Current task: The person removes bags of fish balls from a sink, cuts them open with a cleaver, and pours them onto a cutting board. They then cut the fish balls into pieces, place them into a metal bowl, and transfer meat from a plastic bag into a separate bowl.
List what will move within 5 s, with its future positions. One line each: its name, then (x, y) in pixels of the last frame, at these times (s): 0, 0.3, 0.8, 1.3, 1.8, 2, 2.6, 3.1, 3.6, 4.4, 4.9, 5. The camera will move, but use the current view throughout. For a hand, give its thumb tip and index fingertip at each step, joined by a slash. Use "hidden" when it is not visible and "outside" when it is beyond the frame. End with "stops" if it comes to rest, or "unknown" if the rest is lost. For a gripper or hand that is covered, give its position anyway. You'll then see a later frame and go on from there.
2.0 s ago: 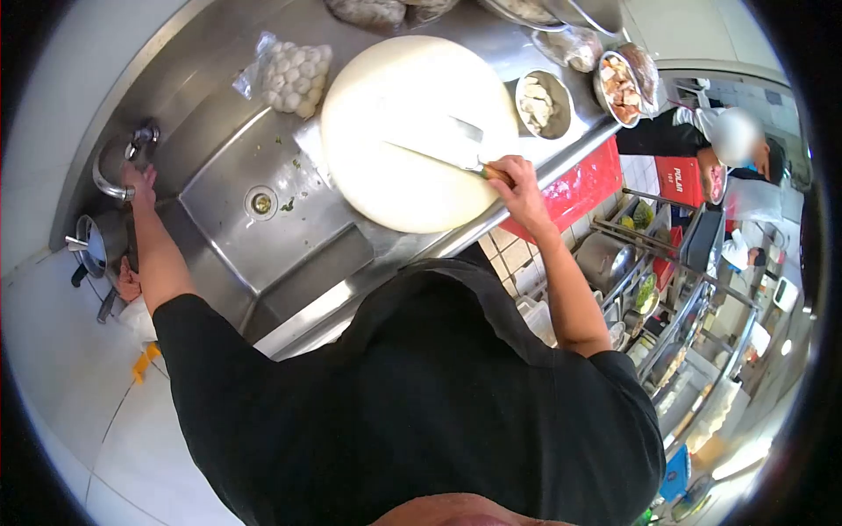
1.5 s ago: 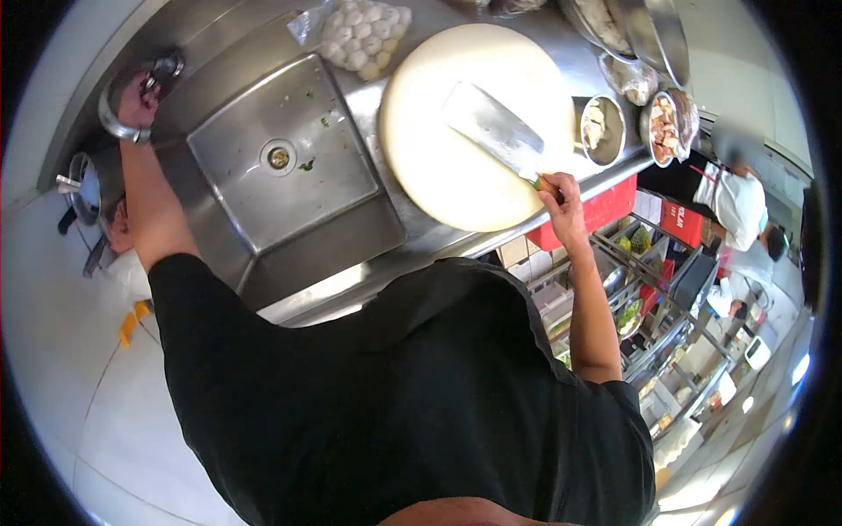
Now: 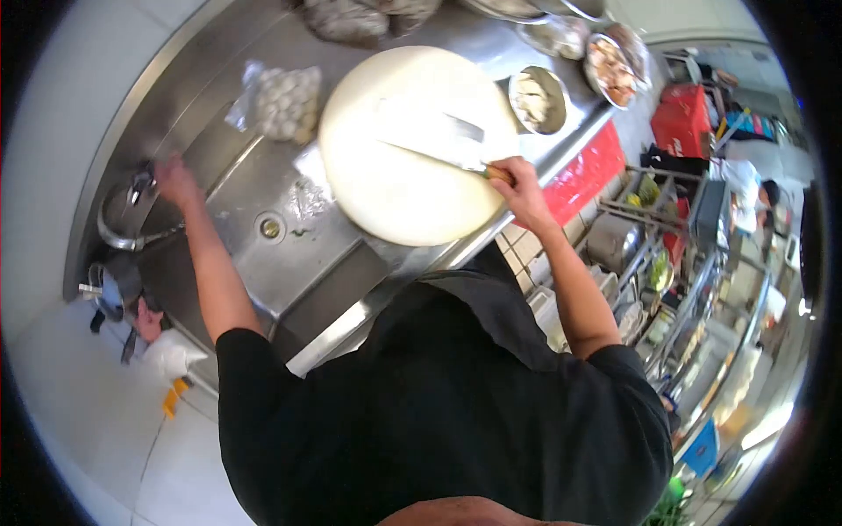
cleaver with wooden handle: (442, 142) (441, 141) (455, 136) (531, 105) (451, 154) (450, 155) (365, 114) (366, 124) (440, 180) (465, 158) (499, 152) (496, 159)
clear plastic fish ball bag: (284, 103) (285, 102) (282, 165) (470, 114) (455, 122) (451, 119) (448, 114) (437, 117) (426, 121) stops
clear plastic scrap: hidden hidden hidden hidden hidden hidden hidden hidden (397, 195) (346, 442) (390, 365) (394, 355)
left hand: (174, 152)/(166, 151) (249, 98)/(244, 96) (220, 129)/(216, 131) (421, 146)/(419, 146) (421, 175)/(422, 178) (421, 175)/(420, 178) (422, 205)/(423, 203) (416, 240)/(383, 221) (402, 201)/(398, 203) (346, 439)/(346, 439) (394, 347)/(379, 361) (402, 344)/(389, 354)
right hand: (494, 182)/(496, 167) (495, 181)/(496, 165) (504, 179)/(500, 161) (541, 171)/(536, 159) (497, 185)/(485, 166) (500, 185)/(487, 169) (408, 137)/(405, 128) (415, 129)/(429, 152) (492, 201)/(480, 195) (542, 185)/(550, 189) (549, 178)/(563, 183) (545, 188)/(558, 192)

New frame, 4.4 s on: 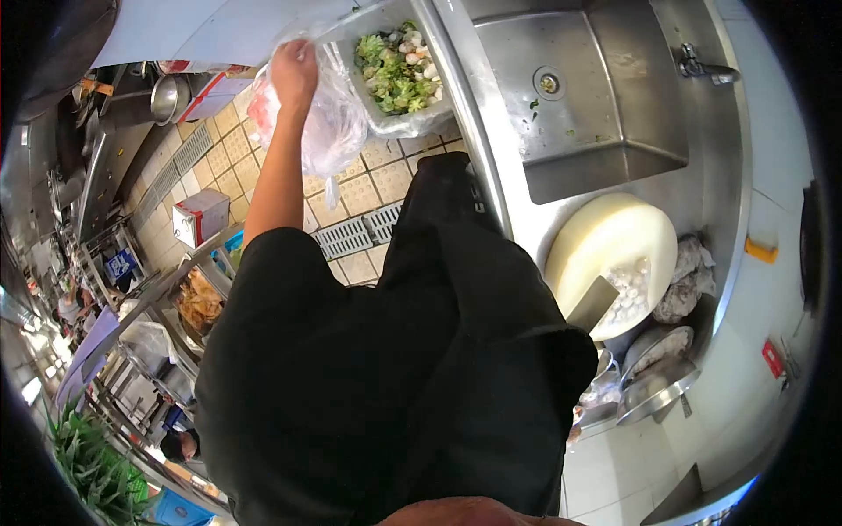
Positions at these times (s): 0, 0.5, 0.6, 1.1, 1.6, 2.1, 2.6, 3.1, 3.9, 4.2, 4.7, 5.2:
cleaver with wooden handle: (591, 308) (588, 334) (589, 333) (577, 325) (551, 352) (523, 387) (556, 388) (580, 353) (581, 355) (582, 354) (579, 338) (609, 332)
clear plastic fish ball bag: (629, 292) (629, 292) (629, 292) (629, 292) (629, 292) (624, 294) (623, 288) (643, 320) (660, 295) (669, 297) (703, 254) (339, 75)
clear plastic scrap: (303, 39) (323, 123) (331, 131) hidden hidden hidden hidden hidden hidden hidden hidden hidden
pile of white fish balls: hidden hidden hidden hidden hidden hidden hidden (605, 283) (617, 275) (624, 271) stops
left hand: (312, 44)/(305, 42) (346, 136)/(332, 112) (344, 146)/(333, 126) (332, 131)/(333, 125) (633, 276)/(655, 265) (637, 318)/(656, 285) (654, 293)/(654, 284) (666, 324)/(669, 320) (684, 294)/(686, 293) (694, 303)/(694, 297) (727, 213)/(726, 210) (286, 71)/(279, 60)
right hand: (555, 362)/(541, 366) (570, 371)/(556, 380) (572, 369)/(557, 376) (551, 363)/(553, 354) (522, 383)/(512, 376) (492, 393)/(488, 386) (524, 395)/(518, 389) (548, 367)/(546, 356) (551, 368)/(540, 362) (552, 368)/(541, 361) (546, 357)/(535, 354) (568, 364)/(558, 366)

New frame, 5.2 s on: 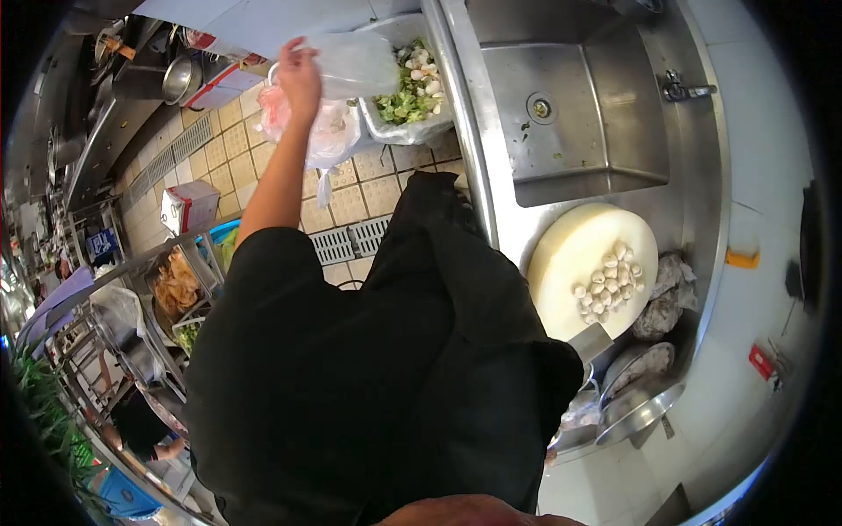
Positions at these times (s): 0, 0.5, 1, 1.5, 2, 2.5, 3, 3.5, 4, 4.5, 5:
cleaver with wooden handle: (589, 345) (578, 351) (579, 358) (597, 337) (596, 330) (600, 329) (603, 324) (604, 320) (607, 327) (609, 324) (611, 336)
left hand: (309, 50)/(304, 40) (427, 100)/(422, 80) (630, 311)/(641, 293) (612, 298)/(628, 298) (615, 298)/(623, 298) (599, 296)/(609, 291) (616, 300)/(624, 299) (613, 306)/(622, 306) (612, 303)/(622, 304) (602, 309)/(621, 305) (602, 306)/(621, 304)
right hand: (547, 376)/(536, 378) (545, 370)/(537, 376) (543, 367)/(534, 366) (561, 345)/(553, 346) (562, 338)/(552, 338) (566, 336)/(555, 337) (569, 330)/(559, 331) (570, 327)/(559, 329) (576, 338)/(571, 333) (579, 337)/(571, 329) (582, 354)/(573, 339)

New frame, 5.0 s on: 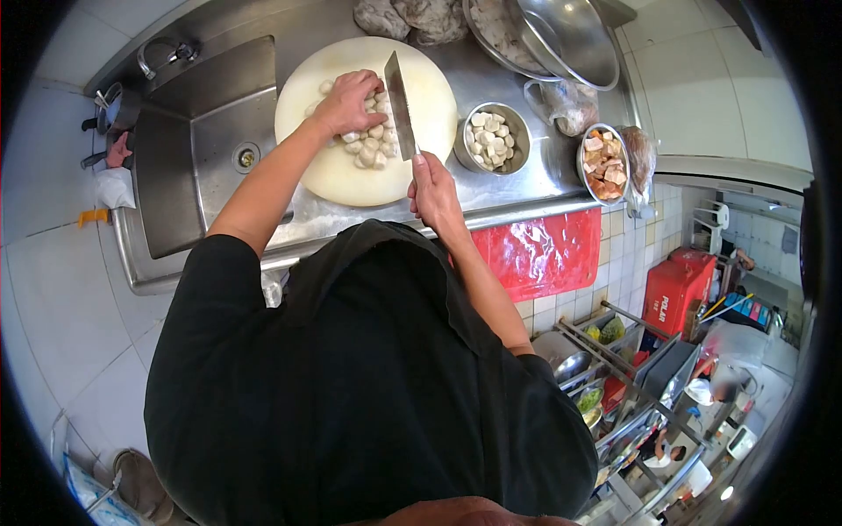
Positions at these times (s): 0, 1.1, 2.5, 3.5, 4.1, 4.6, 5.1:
cleaver with wooden handle: (401, 112) (396, 114) (395, 112) (392, 112) (390, 107) (380, 47) (384, 104)
pile of white fish balls: (364, 129) (362, 130) (350, 116) (361, 131) stops
left hand: (381, 117)/(379, 91) (381, 116)/(379, 88) (392, 150)/(384, 145) (379, 107)/(379, 88) (377, 108)/(378, 89) (369, 102)/(370, 91) (354, 103)/(349, 95)
right hand: (418, 157)/(411, 161) (413, 159)/(410, 162) (411, 156)/(408, 166) (406, 159)/(406, 161) (402, 153)/(403, 152) (397, 85)/(392, 95) (406, 150)/(399, 158)

